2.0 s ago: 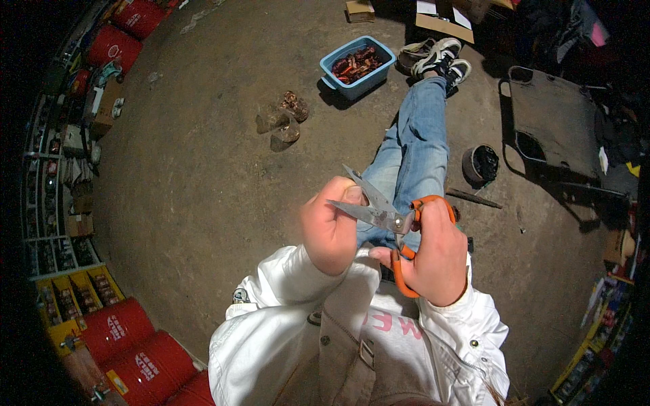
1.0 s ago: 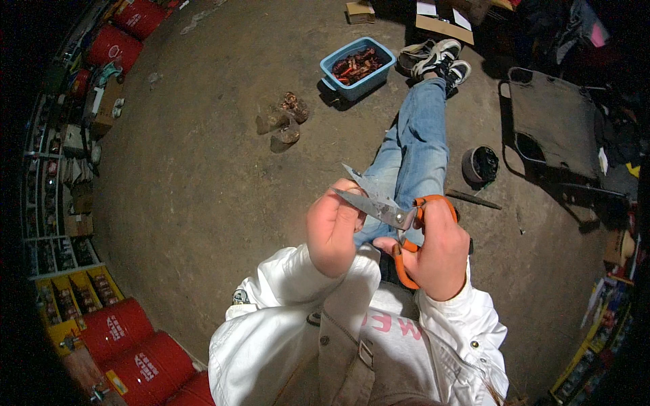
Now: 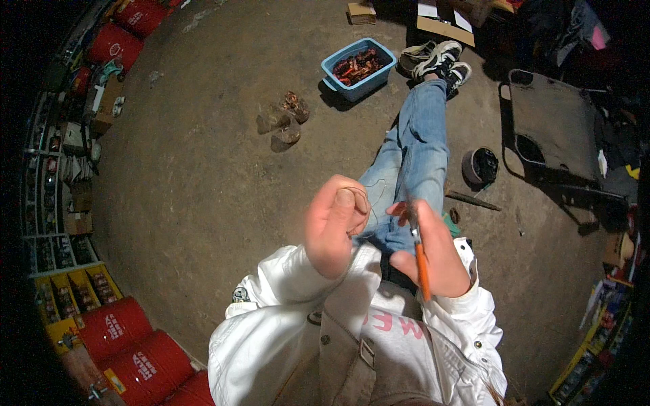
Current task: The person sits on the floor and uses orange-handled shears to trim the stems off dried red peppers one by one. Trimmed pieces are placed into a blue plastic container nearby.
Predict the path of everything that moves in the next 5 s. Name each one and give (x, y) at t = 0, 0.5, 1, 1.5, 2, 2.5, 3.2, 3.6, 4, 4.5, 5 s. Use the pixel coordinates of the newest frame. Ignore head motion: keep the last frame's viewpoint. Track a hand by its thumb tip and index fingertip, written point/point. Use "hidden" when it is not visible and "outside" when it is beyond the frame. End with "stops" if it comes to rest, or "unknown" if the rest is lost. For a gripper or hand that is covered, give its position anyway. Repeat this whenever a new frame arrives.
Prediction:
orange-handled shears: (417, 239) (465, 204) (480, 206) (474, 200) (480, 198) (484, 207) (484, 205) (475, 192) (475, 204) (450, 215) (466, 192)
thin copper wire: (364, 193) (395, 218) (408, 214) (403, 217) (403, 216) (405, 230) (411, 239) (405, 222) (381, 204) (398, 212) (398, 215)
left hand: (344, 190)/(361, 205) (383, 215)/(391, 224) (390, 220)/(396, 216) (378, 219)/(379, 231) (360, 206)/(362, 221) (376, 221)/(378, 217) (388, 238)/(387, 239) (385, 217)/(389, 219) (375, 198)/(374, 207) (388, 208)/(386, 218) (382, 192)/(393, 222)
right hand: (389, 252)/(404, 225) (406, 229)/(428, 223) (430, 231)/(449, 218) (430, 226)/(446, 220) (447, 212)/(453, 211) (434, 238)/(451, 226) (430, 231)/(448, 222) (429, 220)/(445, 209) (424, 216)/(445, 204) (403, 213)/(426, 214) (412, 224)/(432, 211)

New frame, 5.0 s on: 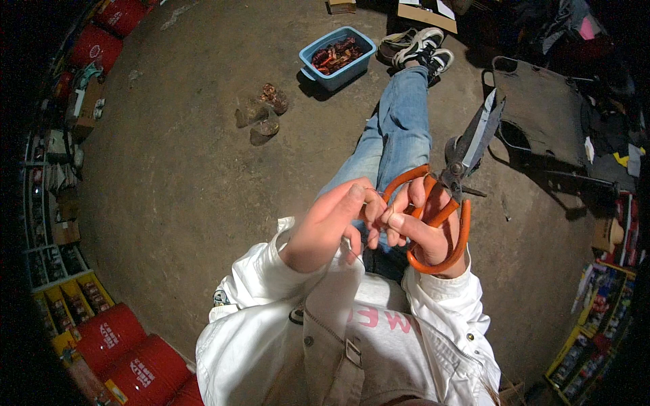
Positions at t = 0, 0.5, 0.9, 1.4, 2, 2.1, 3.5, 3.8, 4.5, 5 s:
orange-handled shears: (450, 183) (427, 218) (394, 202) (394, 201) (391, 198) (399, 198) (387, 208) stops
thin copper wire: (378, 208) (353, 189) (350, 191) (352, 190) (348, 188) (354, 190) (338, 188) (340, 195) (336, 194) (333, 195)
left hand: (360, 185)/(373, 216) (342, 193)/(361, 212) (337, 194)/(354, 187) (339, 198)/(358, 204) (337, 199)/(353, 217) (342, 199)/(356, 218) (326, 200)/(346, 220) (327, 198)/(350, 211) (327, 197)/(343, 212) (324, 195)/(344, 206)
right hand: (394, 218)/(415, 203) (386, 229)/(421, 195) (368, 225)/(410, 203) (368, 222)/(410, 203) (366, 219)/(406, 195) (369, 217)/(406, 196) (357, 232)/(398, 206) (357, 232)/(404, 196) (359, 235)/(401, 198) (357, 236)/(398, 197)

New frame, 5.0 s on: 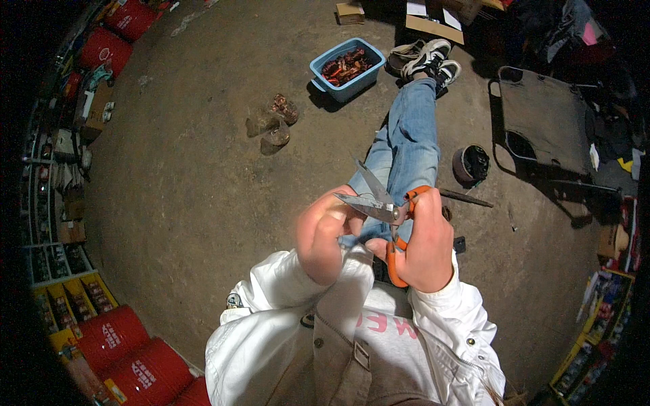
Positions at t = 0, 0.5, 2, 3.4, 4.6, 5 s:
orange-handled shears: (395, 214) (394, 216) (385, 248) (374, 235) (451, 189) (462, 187)
thin copper wire: (347, 205) (349, 200) (335, 217) (343, 198) (382, 203) (385, 208)
left hand: (339, 204)/(357, 215) (338, 211)/(362, 210) (319, 227)/(342, 240) (326, 206)/(335, 236) (366, 207)/(360, 238) (372, 213)/(380, 197)
right hand: (368, 245)/(409, 207) (366, 245)/(406, 213) (360, 275)/(382, 236) (349, 253)/(366, 241) (396, 205)/(415, 204) (411, 204)/(433, 197)

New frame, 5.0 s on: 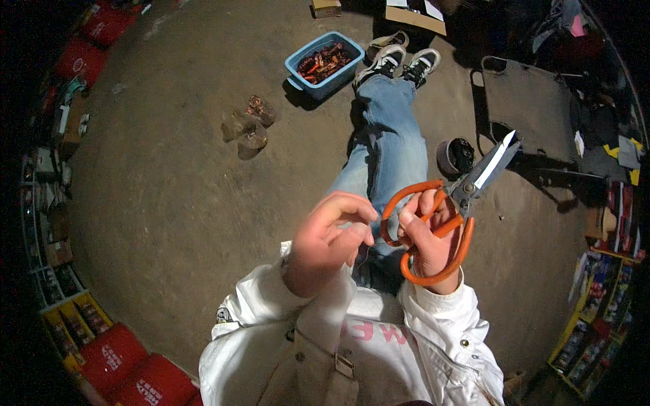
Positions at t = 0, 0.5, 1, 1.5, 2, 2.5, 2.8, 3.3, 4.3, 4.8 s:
orange-handled shears: (457, 199) (446, 198) (420, 210) (447, 204) (451, 194) (464, 202) (471, 214) (459, 213) (447, 218) (471, 210)
thin copper wire: (377, 224) (382, 221) (383, 246) (378, 200) (394, 251) (418, 262) (407, 257) (405, 266) (402, 281) (414, 241)
left hand: (364, 232)/(372, 213) (361, 227)/(368, 217) (368, 246)/(372, 241) (368, 199)/(366, 200) (365, 195)/(363, 200) (388, 235)/(384, 235) (381, 229)/(378, 227) (383, 212)/(394, 207) (345, 183)/(361, 184) (403, 242)/(404, 238)
right hand: (404, 219)/(426, 209) (402, 223)/(424, 219) (396, 245)/(410, 239) (395, 216)/(409, 198) (424, 209)/(434, 207) (449, 215)/(440, 215) (416, 240)/(436, 222) (424, 219)/(434, 213) (405, 255)/(425, 238) (432, 220)/(448, 212)

